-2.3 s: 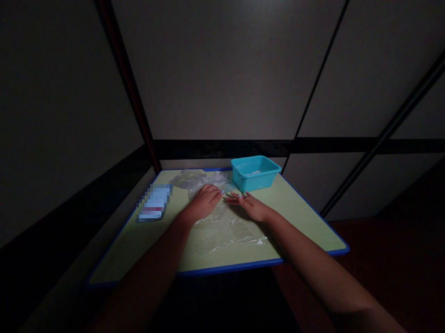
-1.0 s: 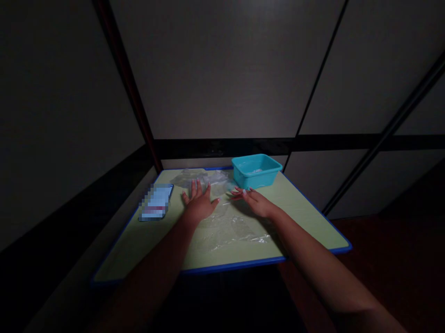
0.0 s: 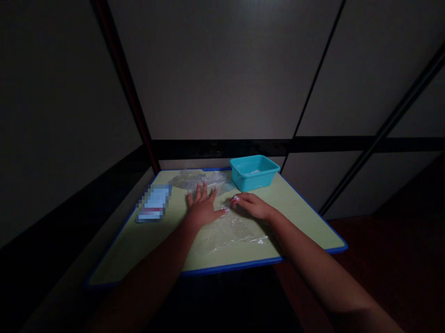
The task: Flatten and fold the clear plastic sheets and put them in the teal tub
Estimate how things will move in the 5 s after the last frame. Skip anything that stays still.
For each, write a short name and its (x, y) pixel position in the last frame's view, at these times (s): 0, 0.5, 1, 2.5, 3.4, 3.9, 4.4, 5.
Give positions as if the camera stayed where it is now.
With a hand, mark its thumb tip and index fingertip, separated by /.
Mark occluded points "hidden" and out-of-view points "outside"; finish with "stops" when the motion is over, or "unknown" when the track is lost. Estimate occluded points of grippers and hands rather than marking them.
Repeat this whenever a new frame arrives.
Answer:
left hand: (226, 209)/(216, 188) (226, 211)/(219, 190) (222, 205)/(214, 187) (223, 219)/(216, 192) (229, 222)/(229, 208) (227, 219)/(226, 200) (228, 222)/(227, 204) (228, 223)/(227, 201)
right hand: (235, 200)/(231, 207) (232, 209)/(223, 204) (230, 218)/(221, 208) (231, 213)/(226, 202) (239, 200)/(230, 205) (235, 207)/(231, 212) (235, 207)/(231, 210) (233, 211)/(228, 208)

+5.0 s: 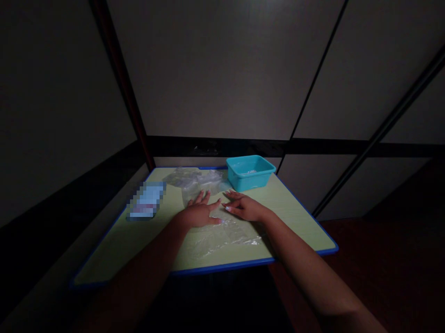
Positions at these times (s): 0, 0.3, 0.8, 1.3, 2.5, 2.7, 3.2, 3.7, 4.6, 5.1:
right hand: (227, 211)/(222, 207) (227, 211)/(223, 203) (228, 214)/(225, 202) (227, 217)/(222, 201) (227, 219)/(222, 200) (227, 219)/(222, 200) (226, 220)/(222, 200) (228, 210)/(225, 191) (241, 208)/(245, 204) (242, 207)/(246, 203)

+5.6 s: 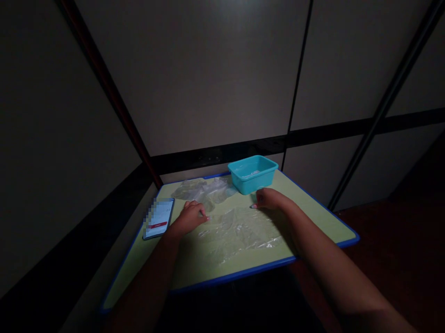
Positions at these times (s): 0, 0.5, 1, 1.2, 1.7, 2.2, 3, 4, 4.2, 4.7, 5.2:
clear plastic sheet: (234, 233) (236, 235) (236, 235) (236, 234) (236, 234) (236, 234) (231, 233) (226, 230) stops
left hand: (208, 219)/(205, 217) (210, 217)/(207, 212) (213, 220)/(208, 212) (212, 220)/(207, 213) (211, 216)/(207, 211) (209, 217)/(205, 213) (209, 207)/(209, 209) (196, 209)/(193, 214) (196, 210)/(192, 216) (198, 204)/(195, 207) (230, 233)/(227, 206)
right hand: (254, 208)/(259, 203) (253, 206)/(258, 204) (250, 209)/(256, 205) (254, 210)/(258, 204) (257, 210)/(259, 206) (258, 209)/(258, 206) (255, 209)/(255, 205) (251, 204)/(251, 206) (252, 204)/(252, 205) (250, 204)/(251, 204) (247, 202)/(248, 200)

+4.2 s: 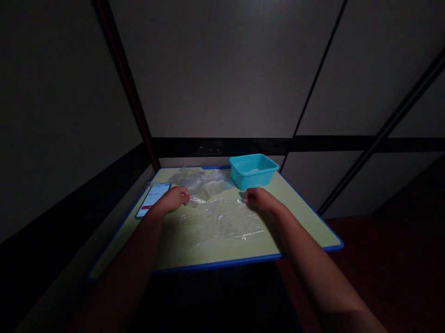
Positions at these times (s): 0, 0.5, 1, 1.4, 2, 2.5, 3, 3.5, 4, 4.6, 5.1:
left hand: (192, 198)/(187, 202) (195, 192)/(191, 195) (223, 224)/(223, 198) (229, 249)/(233, 245) (222, 263)/(240, 238) (221, 264)/(239, 241) (219, 264)/(238, 239) (222, 244)/(236, 226) (223, 237)/(237, 223) (225, 227)/(235, 221) (230, 230)/(237, 215)
right hand: (247, 200)/(246, 202) (245, 200)/(246, 200) (243, 197)/(244, 196) (242, 198)/(243, 196) (242, 198)/(243, 197) (242, 198)/(244, 198) (242, 198)/(244, 197) (238, 209)/(236, 207) (237, 223)/(236, 214) (236, 221)/(239, 220) (236, 221)/(239, 220)

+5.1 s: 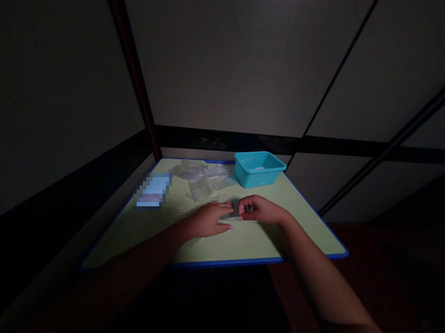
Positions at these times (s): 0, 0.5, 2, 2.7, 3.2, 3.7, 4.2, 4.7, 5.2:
clear plastic sheet: (222, 217) (221, 216) (220, 206) stops
left hand: (231, 228)/(239, 213) (205, 226)/(227, 215) (208, 201)/(212, 203) (208, 197)/(208, 200) (203, 196)/(202, 201) (201, 199)/(200, 202) (201, 199)/(198, 202) (197, 201)/(197, 204) (210, 199)/(205, 201)
right hand: (238, 219)/(242, 219) (241, 220)/(244, 218) (243, 208)/(246, 208) (243, 203)/(248, 205) (245, 201)/(248, 203) (250, 205)/(252, 205) (249, 199)/(249, 200) (247, 198)/(246, 198) (248, 200)/(246, 198)

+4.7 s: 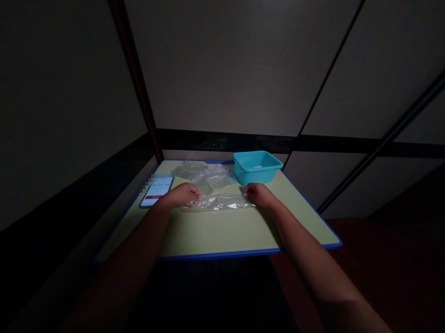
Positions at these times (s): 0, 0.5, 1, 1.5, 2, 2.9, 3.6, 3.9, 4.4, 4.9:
left hand: (199, 199)/(198, 202) (211, 196)/(206, 199) (209, 198)/(205, 200) (207, 197)/(203, 199) (206, 198)/(204, 200) (235, 216)/(238, 197) (233, 218)/(241, 207) (234, 219)/(242, 210) (219, 204)/(226, 194) (222, 208)/(227, 197)
right hand: (246, 195)/(245, 196) (247, 197)/(245, 195) (248, 196)/(245, 195) (246, 195)/(245, 195) (247, 195)/(245, 194) (247, 196)/(244, 192) (247, 196)/(244, 192) (247, 195)/(244, 192) (246, 195)/(244, 193) (247, 186)/(246, 185)

